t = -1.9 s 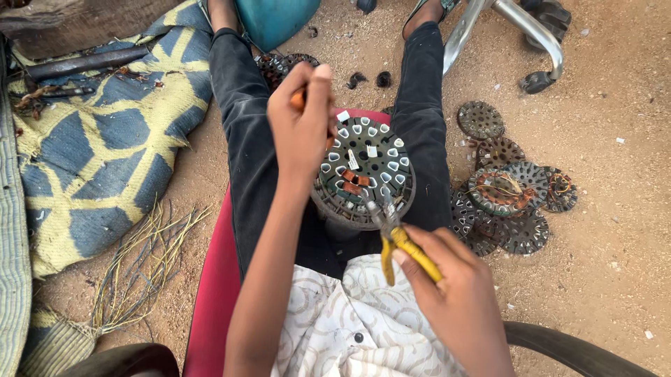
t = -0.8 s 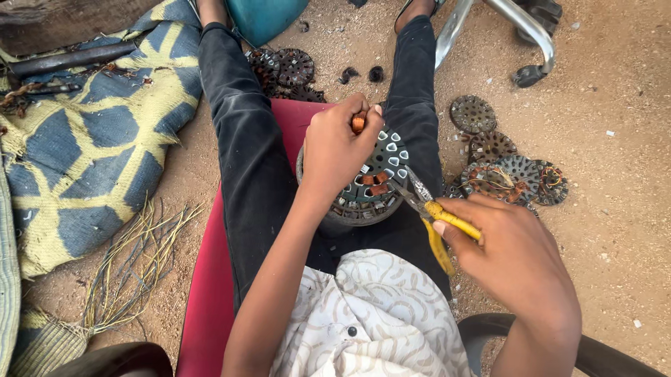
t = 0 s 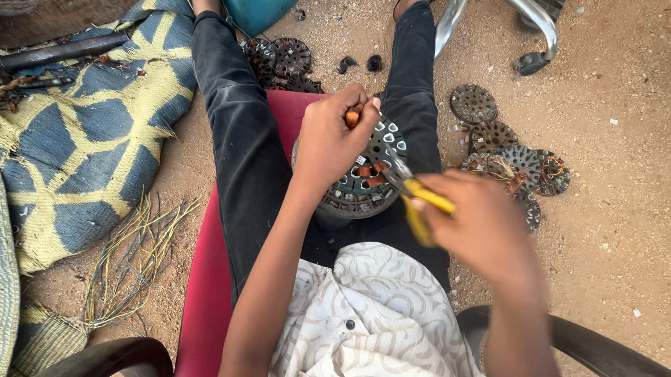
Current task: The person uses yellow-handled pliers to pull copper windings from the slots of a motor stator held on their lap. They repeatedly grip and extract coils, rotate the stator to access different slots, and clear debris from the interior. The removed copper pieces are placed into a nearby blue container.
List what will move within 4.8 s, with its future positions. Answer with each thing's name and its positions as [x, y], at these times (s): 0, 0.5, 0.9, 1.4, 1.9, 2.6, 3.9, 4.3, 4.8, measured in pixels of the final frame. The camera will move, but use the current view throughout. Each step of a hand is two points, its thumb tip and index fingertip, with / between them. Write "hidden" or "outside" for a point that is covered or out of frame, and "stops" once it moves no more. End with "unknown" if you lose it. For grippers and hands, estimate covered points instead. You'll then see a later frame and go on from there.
yellow-handled pliers: [411, 191] [408, 190] [417, 198] [415, 225] [418, 215] [416, 212] [417, 219] [440, 207] [411, 204]
green stator with white slot liners: [372, 159] [371, 163] [353, 132] [367, 156] [368, 155] [367, 158] [344, 129] stops
bunch of copper coils: [353, 117] [353, 129] [369, 170] [351, 100] [353, 103] [357, 107] [367, 160] [368, 164] [370, 166]
left hand: [377, 100]/[361, 115] [387, 109]/[378, 110] [411, 156]/[402, 165] [384, 85]/[375, 100] [387, 90]/[377, 109] [391, 94]/[383, 108] [402, 149]/[414, 173] [407, 153]/[404, 182] [397, 132]/[404, 151]
right hand: [414, 201]/[411, 180] [397, 198]/[414, 204] [406, 208]/[418, 208] [414, 244]/[423, 218] [417, 233]/[427, 210] [411, 225]/[422, 203] [403, 232]/[398, 229] [426, 219]/[418, 219] [395, 221]/[407, 229]

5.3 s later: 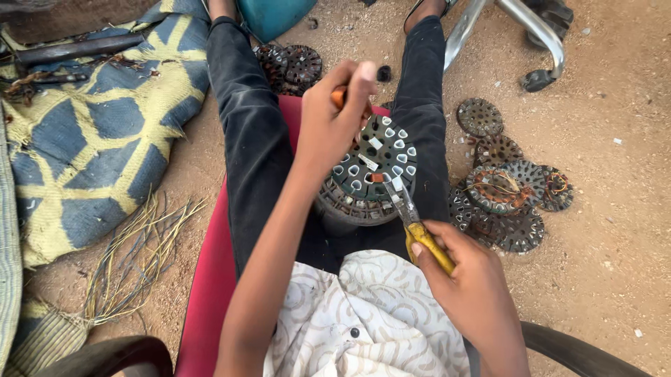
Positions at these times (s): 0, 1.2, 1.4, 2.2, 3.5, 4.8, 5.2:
yellow-handled pliers: [414, 226] [391, 207] [390, 206] [400, 232] [433, 230] stops
green stator with white slot liners: [377, 160] [374, 166] [373, 164] [375, 165] [370, 161] [383, 144] [383, 144]
bunch of copper coils: [340, 97] [360, 114] [358, 112] [360, 110] [332, 112] [361, 156] [411, 136]
left hand: [368, 66]/[373, 91] [391, 96]/[378, 113] [389, 97]/[376, 112] [393, 96]/[380, 112] [358, 82]/[359, 109] [384, 118]/[379, 102] [272, 131]/[301, 108]
right hand: [417, 246]/[422, 224] [398, 220]/[402, 205] [389, 222]/[400, 211] [400, 250]/[399, 244] [383, 172]/[380, 156] [396, 137]/[369, 118] [453, 112]/[438, 87]

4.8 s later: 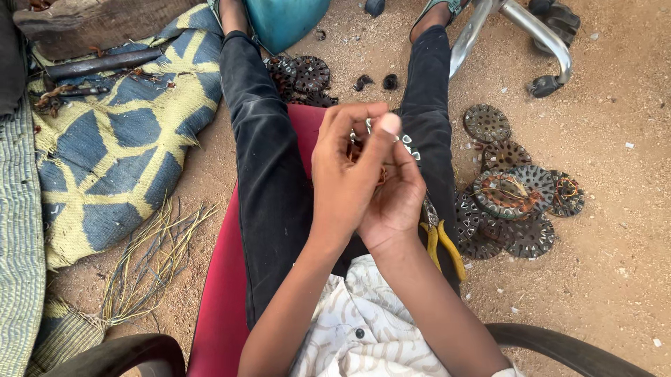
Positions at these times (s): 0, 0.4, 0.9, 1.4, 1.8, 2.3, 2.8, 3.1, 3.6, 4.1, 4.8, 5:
bunch of copper coils: [367, 162] [416, 142] hidden hidden hidden hidden hidden hidden hidden hidden hidden hidden
bunch of white insulation pieces: hidden hidden hidden hidden hidden hidden hidden [415, 156] [446, 184] [445, 183] hidden hidden
left hand: [389, 126]/[384, 111] [282, 139]/[309, 117] [279, 150]/[302, 152] [282, 151]/[301, 154] [289, 152]/[305, 156] [345, 158]/[337, 141] [335, 128]/[335, 121] [320, 130]/[334, 128] [391, 185]/[390, 179] [398, 182]/[392, 163] [384, 124]/[377, 127] [402, 159]/[404, 156]
right hand: [402, 143]/[375, 126] [457, 119]/[441, 95] unknown

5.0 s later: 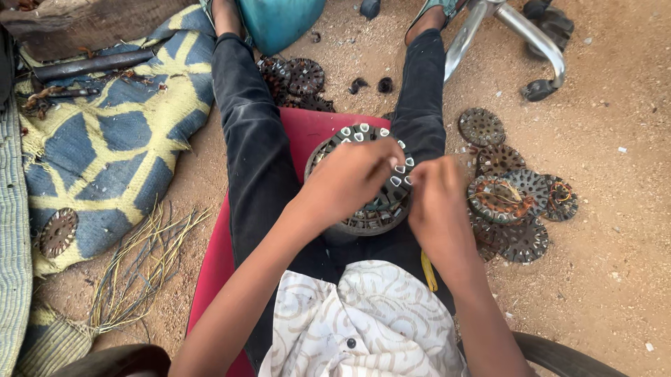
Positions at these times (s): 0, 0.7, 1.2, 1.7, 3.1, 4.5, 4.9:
bunch of white insulation pieces: hidden [422, 206] hidden hidden hidden [655, 198] hidden
left hand: [391, 167]/[393, 164] [386, 179]/[392, 173] [430, 226]/[424, 208] [463, 277]/[468, 262] [359, 197]/[362, 193] [285, 205]/[292, 207] [278, 200]/[290, 202]
right hand: [419, 182]/[421, 175] [380, 212]/[405, 178] [456, 219]/[437, 214] [448, 234]/[420, 226] [390, 224]/[390, 192] outside [529, 74]/[528, 56]

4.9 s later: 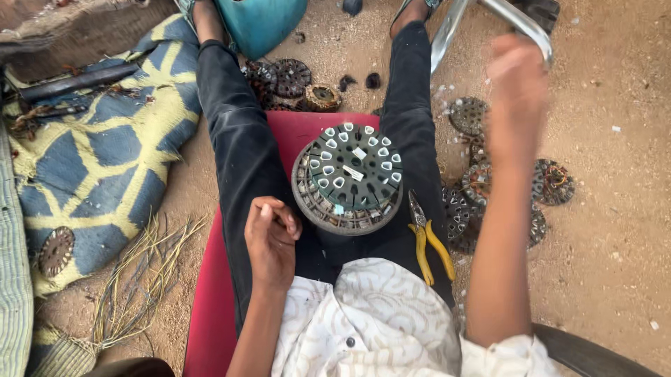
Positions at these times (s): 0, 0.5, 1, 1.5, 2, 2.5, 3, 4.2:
green stator with white slot liners: [354, 167] [352, 160] [403, 145] [509, 178] [488, 189] stops
grey plastic spool: [344, 213] [344, 213] [344, 213] [344, 213] [351, 185] [336, 138] [349, 82] [348, 157]
left hand: [264, 207]/[277, 208] [272, 205]/[284, 205] [277, 202]/[290, 204] [287, 203]/[293, 203] [355, 240]/[321, 189] [349, 179]/[318, 136] [380, 111]/[335, 65] [352, 202]/[330, 158]
right hand: [493, 71]/[493, 52] [335, 215]/[350, 117] [387, 187]/[418, 120] [476, 181]/[562, 167] [394, 217]/[416, 165] [353, 251]/[367, 178] [374, 184]/[390, 145] [406, 163]/[392, 161]

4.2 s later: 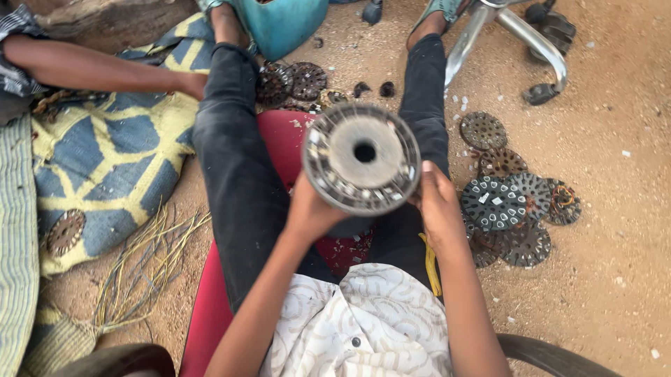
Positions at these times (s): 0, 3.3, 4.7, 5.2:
yellow-handled pliers: [431, 262] [455, 150] [459, 156] [442, 126]
grey plastic spool: [362, 162] [364, 193] stops
right hand: [417, 172]/[403, 169] [491, 218]/[473, 219] [477, 216]/[465, 213] [469, 204]/[459, 202]

